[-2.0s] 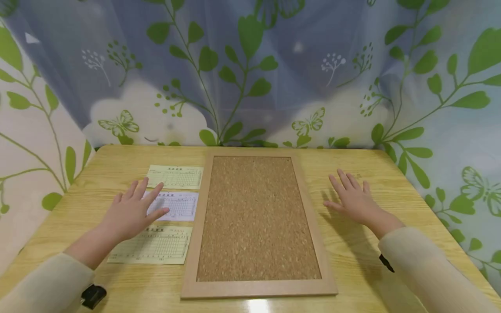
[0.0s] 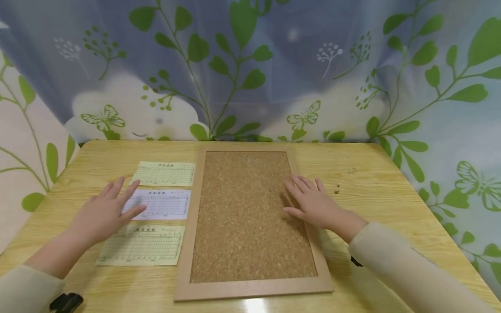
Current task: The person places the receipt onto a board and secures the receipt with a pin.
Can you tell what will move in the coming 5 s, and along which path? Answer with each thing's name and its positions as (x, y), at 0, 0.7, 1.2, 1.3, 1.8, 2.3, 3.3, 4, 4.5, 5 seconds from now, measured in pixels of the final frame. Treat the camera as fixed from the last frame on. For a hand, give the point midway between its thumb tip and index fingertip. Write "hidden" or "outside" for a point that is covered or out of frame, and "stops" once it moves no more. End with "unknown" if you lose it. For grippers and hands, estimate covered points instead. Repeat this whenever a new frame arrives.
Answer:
left hand: (149, 192) (134, 203) (127, 206) (126, 206) (127, 209) (123, 213) (126, 215) (124, 220) (124, 226) (123, 230)
right hand: (283, 193) (253, 201) (240, 211) (237, 212) (222, 220) (210, 224) (187, 238) (182, 241) stops

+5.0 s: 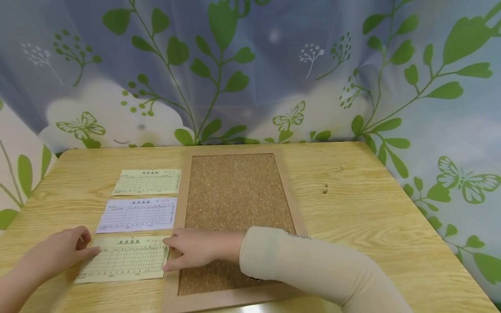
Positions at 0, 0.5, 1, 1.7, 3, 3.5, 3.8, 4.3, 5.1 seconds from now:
yellow paper receipt: (123, 259) (123, 259) (122, 258) (112, 261) (108, 252) (117, 253) (121, 251) (128, 250) (143, 247)
left hand: (105, 243) (105, 245) (104, 244) (93, 242) (87, 241) (91, 241) (94, 241) (99, 243) (116, 237)
right hand: (168, 250) (168, 250) (169, 250) (169, 245) (165, 248) (170, 247) (173, 242) (178, 241) (192, 236)

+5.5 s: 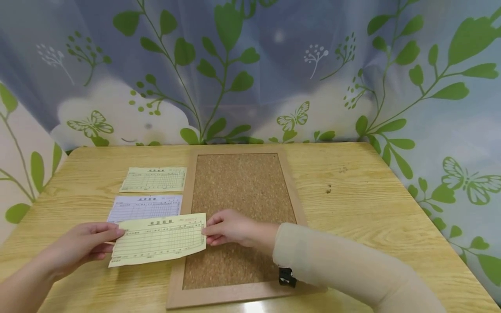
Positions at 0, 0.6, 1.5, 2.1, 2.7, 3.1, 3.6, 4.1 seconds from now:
yellow paper receipt: (160, 239) (177, 236) (193, 233) (208, 228) (220, 221) (227, 217) (234, 213) (238, 209)
left hand: (132, 230) (147, 232) (164, 228) (178, 224) (188, 221) (195, 219) (201, 214) (206, 210)
right hand: (205, 230) (219, 227) (233, 225) (245, 221) (256, 216) (261, 212) (266, 208) (269, 206)

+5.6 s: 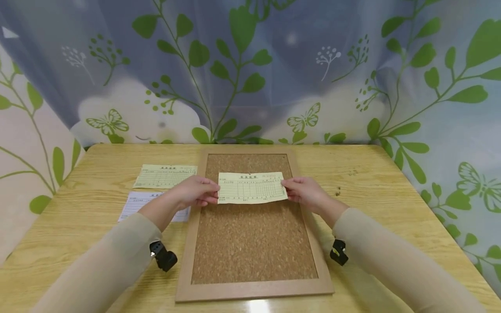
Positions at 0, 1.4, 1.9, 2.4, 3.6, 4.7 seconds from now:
yellow paper receipt: (251, 188) (251, 179) (254, 174) (253, 172) stops
left hand: (222, 189) (225, 179) (227, 176) (226, 173) stops
right hand: (280, 183) (279, 178) (280, 172) (278, 170) (277, 168) (273, 167)

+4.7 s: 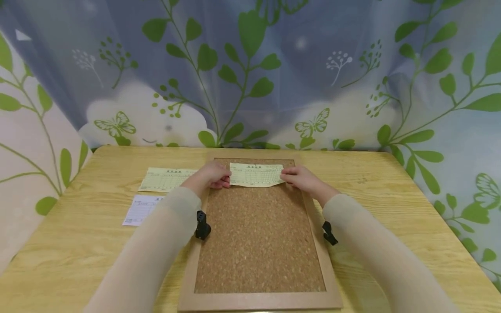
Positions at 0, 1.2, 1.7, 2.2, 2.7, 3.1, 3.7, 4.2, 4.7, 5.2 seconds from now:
left hand: (232, 175) (254, 188) unknown
right hand: (280, 172) (279, 172) (280, 173) (281, 174) (280, 174) (280, 179) (276, 183) (279, 188) (296, 188) (308, 187)

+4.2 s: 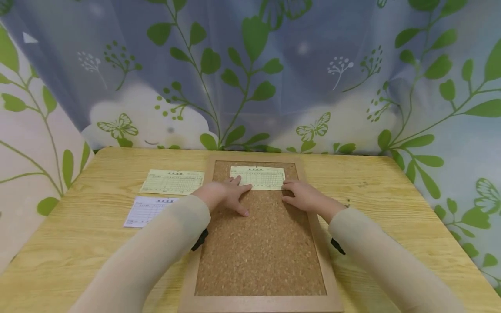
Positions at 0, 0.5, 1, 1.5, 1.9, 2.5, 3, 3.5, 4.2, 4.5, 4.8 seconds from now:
right hand: (280, 191) (296, 190) (309, 190) (314, 191) (321, 192) (331, 192) (338, 194) (342, 194) (343, 195) (346, 193) (348, 194)

